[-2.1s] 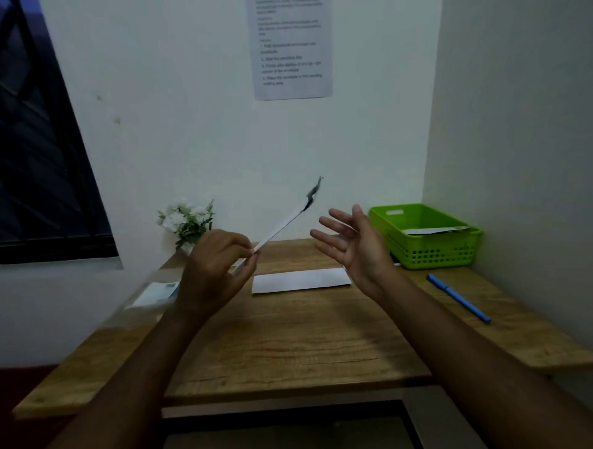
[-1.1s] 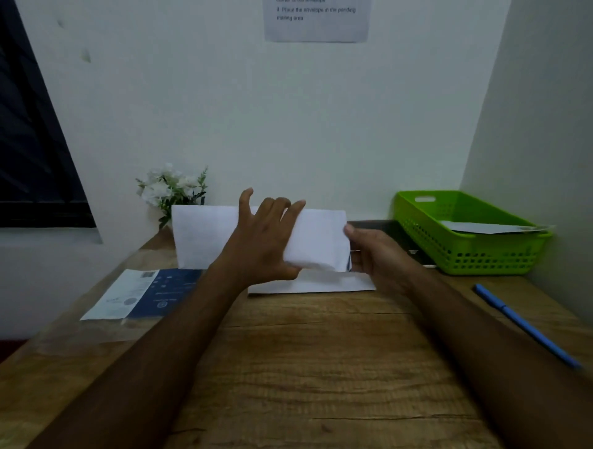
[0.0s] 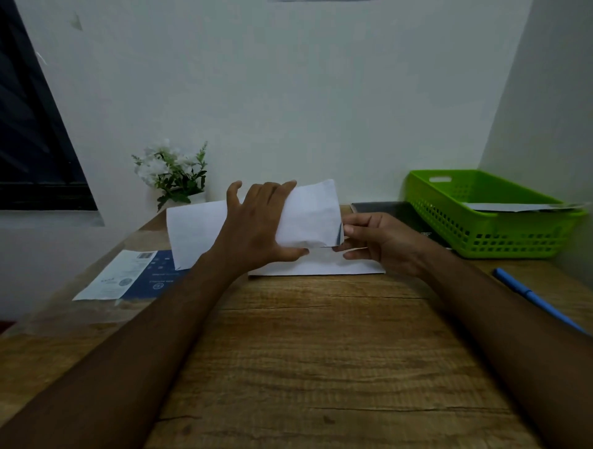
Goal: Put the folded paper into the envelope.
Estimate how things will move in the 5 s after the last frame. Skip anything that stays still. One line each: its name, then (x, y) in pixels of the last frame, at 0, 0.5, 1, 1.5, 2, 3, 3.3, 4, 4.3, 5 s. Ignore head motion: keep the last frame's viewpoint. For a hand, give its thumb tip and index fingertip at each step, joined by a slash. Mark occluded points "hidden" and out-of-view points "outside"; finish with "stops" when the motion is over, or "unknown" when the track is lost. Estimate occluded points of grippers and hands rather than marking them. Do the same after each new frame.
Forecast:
white envelope: (255, 225) (253, 226) (255, 228) (270, 231) (234, 219) (205, 217) (202, 216) (220, 221) (246, 229) (237, 223)
folded white paper: (317, 264) (317, 264) (317, 264) (317, 264) (316, 260) (356, 181) (346, 196) (348, 200) (341, 210) (329, 202)
left hand: (307, 250)/(289, 185) (311, 251)/(288, 186) (312, 254)/(298, 193) (316, 260)/(310, 194) (278, 238)/(269, 180) (252, 238)/(241, 183) (253, 236)/(239, 182) (271, 247)/(263, 183) (299, 257)/(291, 190) (290, 243)/(279, 185)
right hand: (343, 228)/(328, 226) (342, 233)/(330, 227) (330, 219)/(321, 224) (341, 215)/(330, 209) (349, 257)/(354, 240) (399, 179)/(405, 175) (386, 185)/(394, 179) (383, 186)/(393, 178) (359, 195)/(367, 190) (347, 211)/(342, 210)

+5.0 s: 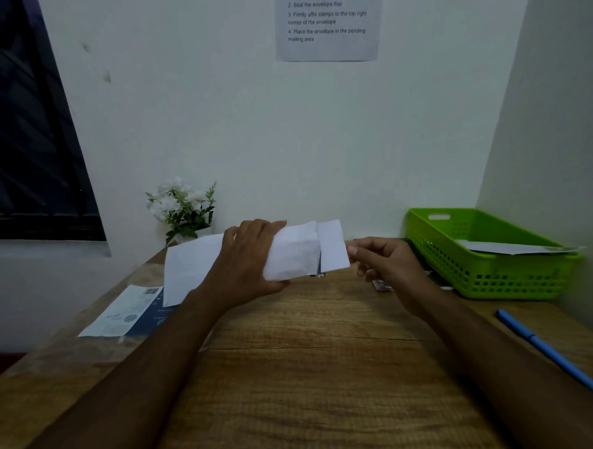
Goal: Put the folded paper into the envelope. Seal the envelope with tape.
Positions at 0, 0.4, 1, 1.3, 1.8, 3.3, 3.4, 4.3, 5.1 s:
white envelope: (243, 261) (265, 267) (281, 252) (286, 238) (295, 247) (328, 331) stops
roll of patterned tape: hidden hidden hidden (237, 258) (237, 258) (237, 258) (237, 258) (280, 262) (312, 283)
left hand: (294, 282)/(284, 225) (313, 293)/(306, 230) (326, 283)/(300, 220) (331, 256)/(315, 222) (288, 231)/(287, 218) (264, 309)/(265, 303) (263, 297)/(264, 293) (283, 282)/(278, 268) (316, 304)/(319, 257)
right hand: (349, 251)/(344, 250) (339, 252)/(344, 258) (340, 246)/(339, 236) (337, 242)/(327, 219) (305, 274)/(298, 235) (393, 319)/(398, 312) (387, 307)/(395, 300) (334, 277)/(336, 280) (323, 286)/(320, 265)

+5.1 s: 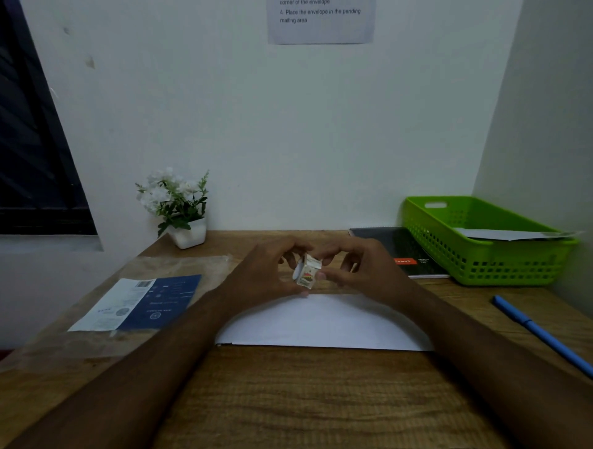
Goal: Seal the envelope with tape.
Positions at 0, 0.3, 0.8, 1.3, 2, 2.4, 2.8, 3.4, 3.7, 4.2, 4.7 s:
roll of patterned tape: (307, 271) (311, 265) (311, 273) (313, 274) (311, 272) (274, 257) (232, 249) (222, 254) stops
small piece of patterned tape: hidden hidden hidden hidden hidden (324, 251) (330, 257) (333, 258) (318, 265) (324, 261) (372, 241)
left hand: (311, 294)/(314, 247) (320, 285)/(317, 243) (318, 292)/(316, 229) (317, 295)/(316, 232) (308, 292)/(308, 245) (278, 272)/(279, 244) (231, 257)/(234, 236) (284, 254)/(281, 239) (319, 259)/(321, 262) (317, 270)/(323, 253) (381, 295)/(357, 289)
right hand: (318, 275)/(315, 254) (317, 279)/(314, 255) (312, 274)/(307, 252) (318, 265)/(317, 266) (328, 254)/(323, 259) (340, 244)/(336, 245) (334, 256)/(335, 247) (331, 257)/(328, 248) (318, 266)/(314, 248) (331, 253)/(325, 244) (371, 241)/(377, 224)

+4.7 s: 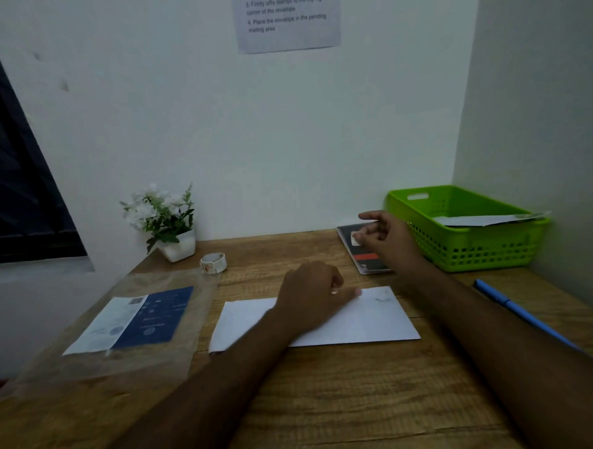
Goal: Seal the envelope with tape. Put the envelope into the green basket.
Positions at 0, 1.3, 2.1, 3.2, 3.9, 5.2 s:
white envelope: (313, 320) (272, 315) (273, 316) (270, 315) (258, 311) (299, 199)
small piece of patterned tape: (356, 238) (334, 261) (332, 260) (331, 257) (329, 258) (368, 214)
left hand: (367, 289)/(345, 286) (321, 249)/(319, 255) (320, 250)/(321, 261) (320, 252)/(314, 228) (318, 252)/(322, 231) (338, 246)/(322, 229)
right hand: (355, 238)/(359, 221) (333, 259)/(334, 237) (331, 256)/(334, 234) (329, 254)/(329, 256) (326, 263)/(323, 258) (360, 219)/(356, 217)

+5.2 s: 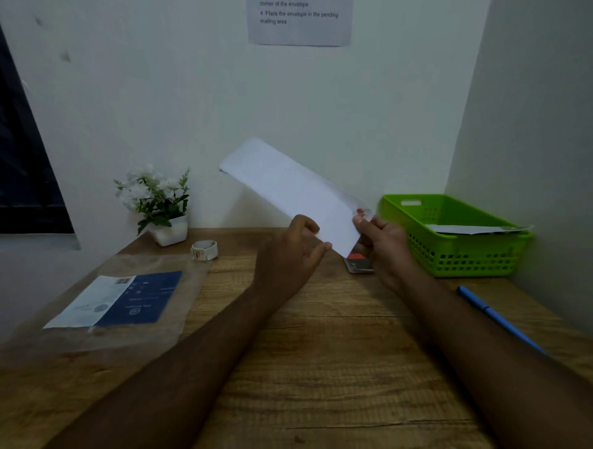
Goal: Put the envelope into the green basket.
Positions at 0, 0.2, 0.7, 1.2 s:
white envelope: (296, 193) (315, 178) (442, 200) (490, 230)
small piece of patterned tape: (362, 214) (375, 204) (483, 221) hidden
left hand: (330, 242)/(317, 224) (343, 249)/(322, 210) (428, 260)/(413, 228) (474, 246)/(468, 232)
right hand: (354, 218)/(350, 216) (365, 209)/(362, 206) (468, 225)/(470, 219) (524, 233)/(518, 236)

